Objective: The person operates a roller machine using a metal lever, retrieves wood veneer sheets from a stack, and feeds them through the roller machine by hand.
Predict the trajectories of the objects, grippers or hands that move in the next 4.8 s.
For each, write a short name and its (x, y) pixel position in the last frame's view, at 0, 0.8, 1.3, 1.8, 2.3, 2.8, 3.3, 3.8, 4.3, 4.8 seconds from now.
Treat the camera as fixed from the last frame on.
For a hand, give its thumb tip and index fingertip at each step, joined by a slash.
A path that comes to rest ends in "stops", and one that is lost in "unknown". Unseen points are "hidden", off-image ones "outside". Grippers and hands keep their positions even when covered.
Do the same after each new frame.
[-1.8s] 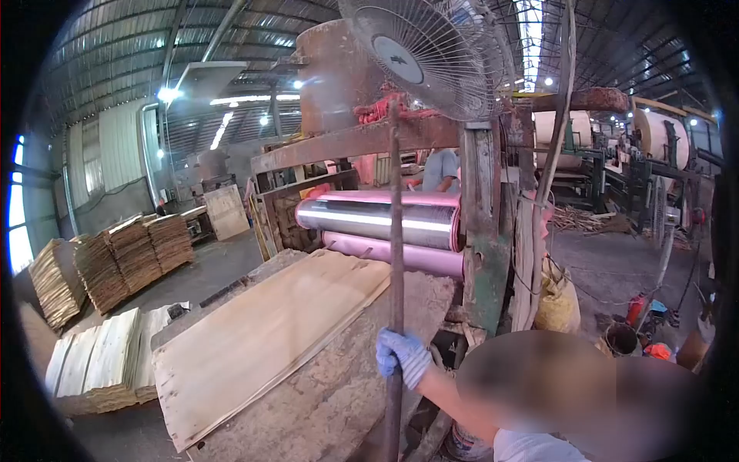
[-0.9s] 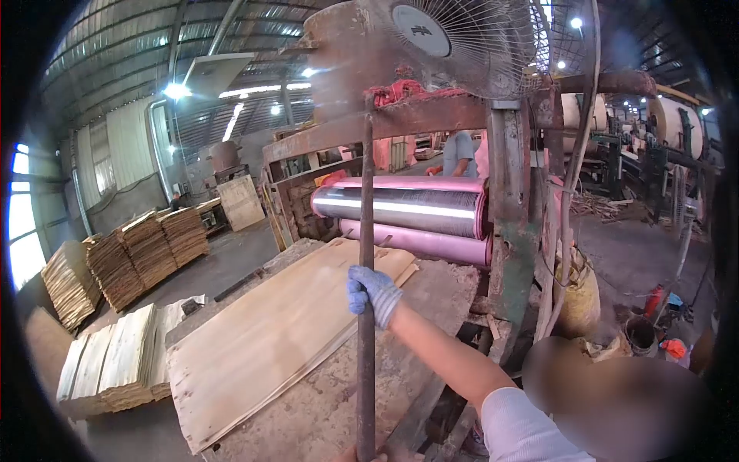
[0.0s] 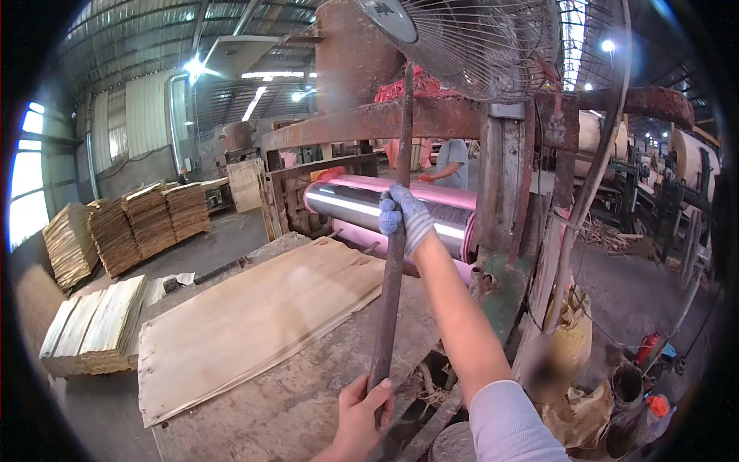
left hand: (387, 384)/(392, 377) (402, 380)/(405, 375) (384, 363)/(386, 360) (378, 366)/(381, 363) (378, 368)/(381, 364) (378, 371)/(381, 369) (380, 373)/(383, 371) (381, 374)/(384, 372) (381, 378)/(385, 375) (383, 386)/(387, 383)

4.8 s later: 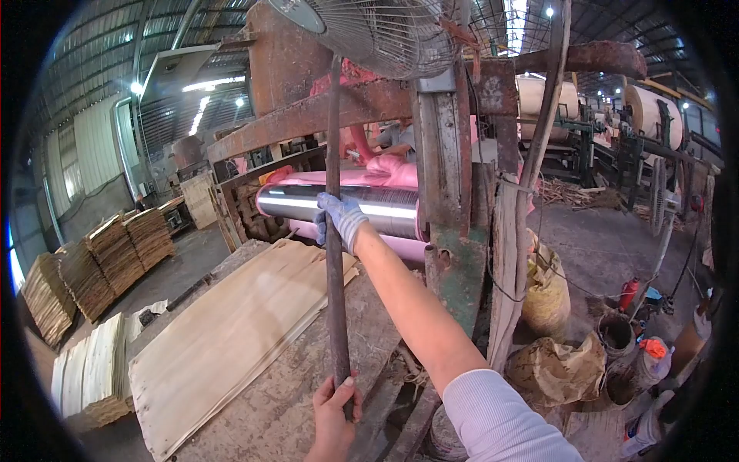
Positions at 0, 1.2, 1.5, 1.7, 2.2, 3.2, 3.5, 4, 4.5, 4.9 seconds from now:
long metal lever: (333, 229) (294, 255) (279, 274) (263, 305) (252, 319) (274, 422) (286, 430) (178, 367) stops
left hand: (349, 381)/(354, 377) (308, 430)/(317, 424) (290, 451)/(303, 445) outside outside outside outside unknown
right hand: (319, 195)/(321, 204) (275, 232)/(277, 240) (258, 254)/(262, 260) (237, 278)/(242, 280) (227, 288)/(230, 290) (259, 415)/(268, 417) (265, 411)/(272, 412) (284, 460)/(294, 458) unknown

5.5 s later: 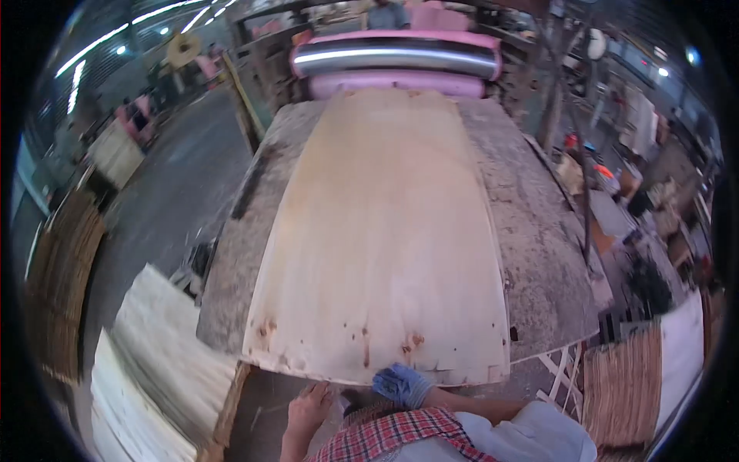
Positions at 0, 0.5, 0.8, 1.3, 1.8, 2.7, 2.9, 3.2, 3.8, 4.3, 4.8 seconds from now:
tan veneer sheet: (383, 219) (384, 211) (387, 212) (369, 210) (384, 158) (340, 84) (340, 84) hidden hidden hidden hidden
pale veneer sheet with knots: hidden hidden hidden hidden (364, 318) (357, 222) (340, 214) (319, 205) (373, 125) (366, 90) hidden
veneer sheet with brown streak: hidden hidden hidden hidden hidden hidden hidden hidden (356, 286) (364, 221) (305, 205)
left hand: (330, 395)/(326, 385) (284, 334)/(280, 319) (272, 319)/(269, 305) (226, 297)/(235, 287) (241, 290)/(270, 290) (254, 317)/(252, 313) (233, 304)/(235, 300) (233, 299)/(240, 284) (273, 277)/(281, 277) (259, 309)/(258, 305) (224, 277)/(226, 277)
right hand: (394, 370)/(383, 375) (399, 391)/(392, 382) (404, 375)/(398, 374) (395, 367)/(382, 371) (395, 256)/(387, 263) (350, 347)/(343, 347) (326, 368)/(320, 364) (312, 384)/(301, 383) (361, 221)/(356, 221) (332, 354)/(327, 353) (321, 383)/(306, 385)

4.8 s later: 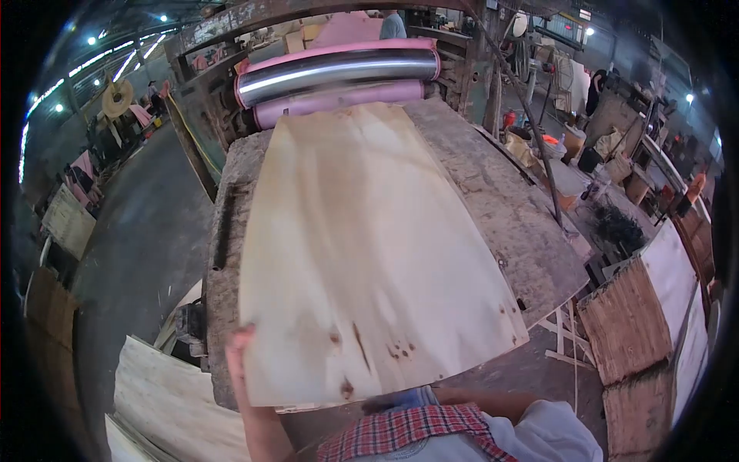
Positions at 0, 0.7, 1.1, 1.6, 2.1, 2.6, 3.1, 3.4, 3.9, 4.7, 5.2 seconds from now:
veneer sheet with brown streak: (360, 237) (332, 128) (332, 128) (332, 128) hidden hidden hidden hidden hidden hidden hidden
whitish veneer sheet: hidden (378, 271) (374, 248) (359, 239) (358, 155) (337, 128) (337, 128) hidden hidden hidden hidden
brownish knotty veneer sheet: hidden hidden hidden hidden (385, 302) (375, 250) (367, 236) (373, 201) (360, 141) hidden hidden
left hand: (255, 336)/(254, 335) (308, 351)/(299, 342) (296, 355)/(288, 348) (278, 341)/(286, 326) (289, 320)/(305, 318) (297, 358)/(290, 351) (272, 331)/(278, 314) (238, 337)/(262, 326) (270, 362)/(292, 351) outside outside
right hand: (388, 405)/(372, 413) (365, 296)/(357, 297) (388, 371)/(379, 372) (398, 395)/(382, 404) (365, 226)/(358, 227) (384, 373)/(377, 373) (402, 396)/(383, 400) (397, 302)/(385, 311) (366, 279)/(360, 282) outside outside

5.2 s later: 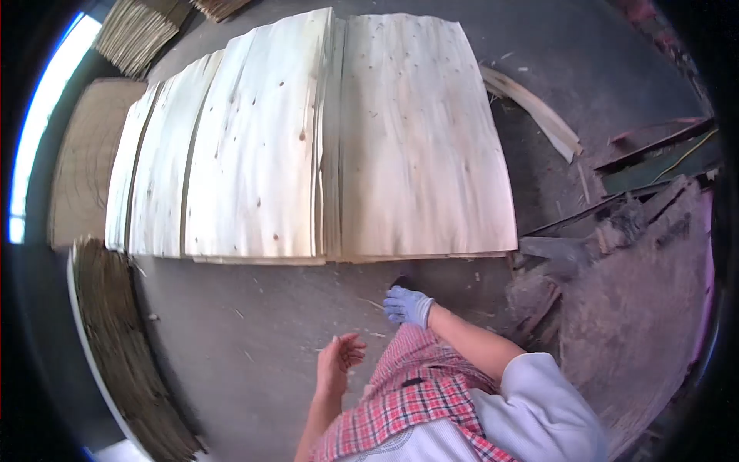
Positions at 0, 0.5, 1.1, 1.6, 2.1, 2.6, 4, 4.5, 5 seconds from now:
bundle of veneer sheets: (421, 133) (410, 141) (403, 127) (410, 124) (368, 142) (376, 152) (373, 163) (444, 189) (598, 267)
left hand: (336, 338)/(357, 337) (328, 242)/(340, 252) (344, 191)/(344, 188) (352, 176)/(355, 174) (226, 218)/(230, 219) (251, 180)/(251, 182) (223, 200)/(224, 199) unknown
right hand: (396, 290)/(384, 293) (408, 249)/(400, 267) (425, 245)/(416, 250) (428, 235)/(421, 236) (337, 275)/(341, 276) (412, 275)/(413, 276) (415, 282)/(412, 282) unknown

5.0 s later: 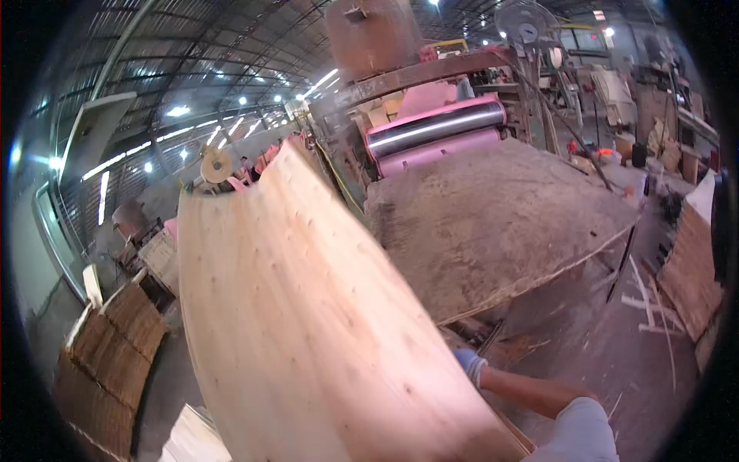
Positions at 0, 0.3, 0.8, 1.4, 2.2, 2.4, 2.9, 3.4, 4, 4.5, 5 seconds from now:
bundle of veneer sheets: (318, 329) (409, 237) (492, 212) (478, 212) (489, 227) stops
veneer sheet with small knots: hidden hidden hidden hidden (487, 182) (482, 179) (457, 150) (457, 150) hidden hidden hidden
veneer sheet with striped grain: hidden hidden hidden hidden hidden (505, 242) (505, 242) (488, 187) (484, 172) (462, 150) (462, 150)
left hand: (262, 460)/(254, 455) (348, 384)/(346, 378) (423, 254)/(418, 253) (456, 263)/(447, 256) (450, 213)/(451, 215) (419, 213)/(432, 209) (452, 252)/(445, 250) (452, 256)/(447, 255) (446, 217)/(444, 217) (448, 264)/(444, 260) (468, 269)/(460, 263)
right hand: (449, 354)/(440, 353) (542, 268)/(529, 275) (571, 173)/(568, 173) (492, 179)/(493, 176) (539, 246)/(532, 256) (524, 212)/(521, 219) (493, 212)/(488, 218) (513, 269)/(507, 276) (513, 217)/(507, 223) (492, 230)/(490, 240) (510, 262)/(505, 272)

